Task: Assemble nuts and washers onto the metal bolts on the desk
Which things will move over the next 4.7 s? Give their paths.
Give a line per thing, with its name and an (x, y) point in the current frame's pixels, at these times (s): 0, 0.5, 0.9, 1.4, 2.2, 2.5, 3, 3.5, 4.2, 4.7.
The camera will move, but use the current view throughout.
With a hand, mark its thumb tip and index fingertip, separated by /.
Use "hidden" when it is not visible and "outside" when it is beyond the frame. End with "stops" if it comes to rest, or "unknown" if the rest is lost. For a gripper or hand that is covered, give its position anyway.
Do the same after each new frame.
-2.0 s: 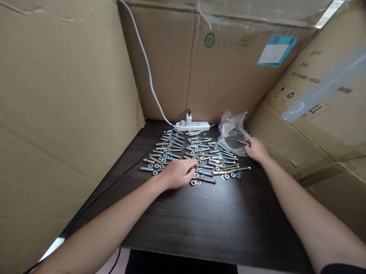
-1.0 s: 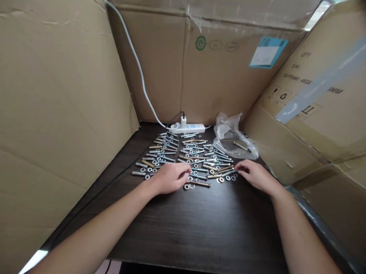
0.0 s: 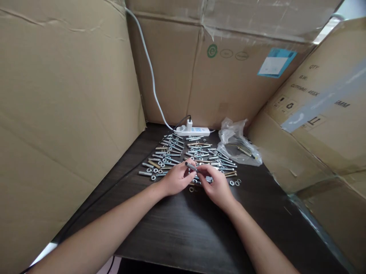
long silver bolt: (193, 167) (193, 169) (195, 174) (192, 171) (184, 162) (186, 163) (193, 172) (196, 182) (197, 182) (197, 179)
silver flat washer: (237, 183) (237, 183) (237, 183) (237, 183) (238, 183) (238, 183) (238, 162) (207, 177) (204, 180) (200, 179)
left hand: (196, 173)/(196, 173) (198, 176)/(196, 180) (197, 182)/(199, 186) (198, 177)/(192, 186) (192, 167)/(183, 176) (193, 169)/(181, 177) (198, 177)/(184, 187) (198, 185)/(187, 189) (198, 186)/(188, 189) (203, 184)/(202, 187)
right hand: (200, 175)/(196, 172) (199, 181)/(199, 175) (197, 182)/(196, 175) (205, 178)/(204, 176) (241, 185)/(238, 183) (240, 185)/(239, 184) (238, 162)/(239, 167) (210, 177)/(209, 184) (209, 178)/(205, 179) (204, 182)/(204, 181)

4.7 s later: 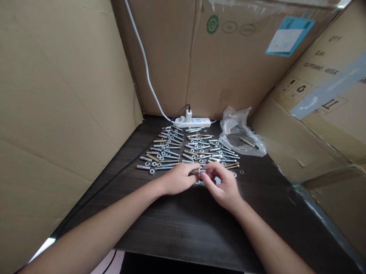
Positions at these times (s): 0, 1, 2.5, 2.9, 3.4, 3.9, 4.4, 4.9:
long silver bolt: (195, 172) (184, 153) (190, 163) (193, 165) (194, 164) (193, 160) (193, 170) (194, 171)
thin dark spring washer: (242, 172) (242, 172) (206, 163) (201, 165) (200, 164) hidden hidden hidden
silver hex nut: (234, 174) (234, 174) hidden hidden hidden (233, 175) (222, 164) (205, 171)
left hand: (202, 177)/(202, 179) (187, 149)/(189, 154) (198, 164)/(199, 168) (200, 166)/(202, 172) (199, 163)/(197, 169) (197, 158)/(198, 164) (200, 172)/(201, 174) (200, 173)/(201, 173)
right hand: (204, 175)/(203, 174) (245, 174)/(243, 171) (211, 166)/(208, 166) (206, 168)/(202, 167) (207, 167)/(201, 165) (236, 176)/(237, 174) (222, 167)/(224, 162) (205, 176)/(204, 171)

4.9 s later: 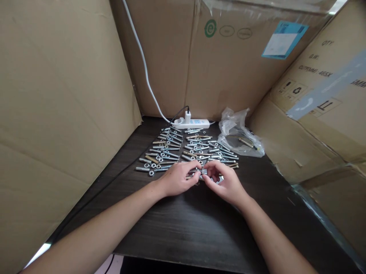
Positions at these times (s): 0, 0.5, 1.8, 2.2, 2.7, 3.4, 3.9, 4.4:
right hand: (205, 177)/(204, 172) (204, 173)/(206, 180) (206, 177)/(202, 171) (205, 172)/(208, 181) (205, 176)/(201, 171) (207, 177)/(203, 170) (205, 173)/(208, 182) (205, 176)/(203, 175)

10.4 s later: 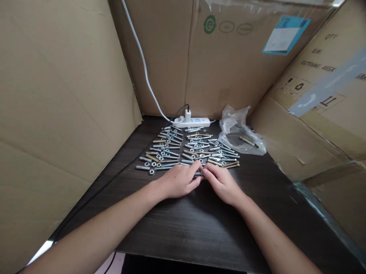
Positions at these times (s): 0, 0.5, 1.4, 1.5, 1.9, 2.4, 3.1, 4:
long silver bolt: (198, 174) (198, 174) (197, 175) (197, 174) (199, 175) (200, 173) (204, 167) (240, 137)
left hand: (201, 179)/(201, 173) (201, 180)/(200, 173) (199, 180)/(199, 174) (199, 180)/(199, 175) (201, 181)/(199, 176) (202, 178)/(200, 177) (200, 173)/(198, 174) (193, 168)/(198, 167)
right hand: (203, 171)/(207, 181) (204, 171)/(207, 182) (203, 172)/(204, 181) (202, 171)/(205, 182) (203, 170)/(207, 183) (205, 170)/(208, 181) (211, 165)/(214, 171) (242, 141)/(243, 140)

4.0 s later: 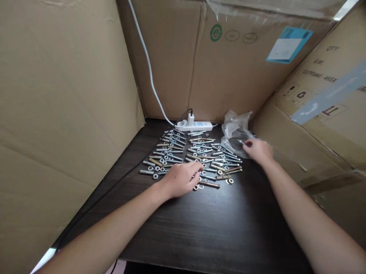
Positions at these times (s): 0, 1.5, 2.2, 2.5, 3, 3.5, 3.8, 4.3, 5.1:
long silver bolt: (243, 142) (247, 148) stops
long brass bolt: (206, 184) (207, 179) (204, 173) (200, 170) (196, 169) (196, 171) (196, 173) (202, 179) (201, 181)
thin metal washer: (201, 186) (201, 186) (201, 186) (201, 186) (201, 186) (201, 189) (205, 191) (208, 180) (207, 180)
left hand: (198, 174)/(203, 173) (193, 175)/(193, 176) (207, 179)/(206, 176) (203, 171)/(206, 171) (200, 168)/(199, 171) (202, 172)/(198, 176) (202, 173)/(198, 178) (203, 183)/(201, 184) (207, 188)/(204, 183)
right hand: (245, 146)/(245, 145) (215, 184)/(213, 184) (209, 182)/(205, 180) (207, 183)/(203, 178) (205, 190)/(203, 187) (207, 193)/(204, 188) (210, 194)/(207, 192) (209, 183)/(211, 184) (210, 179)/(210, 185)

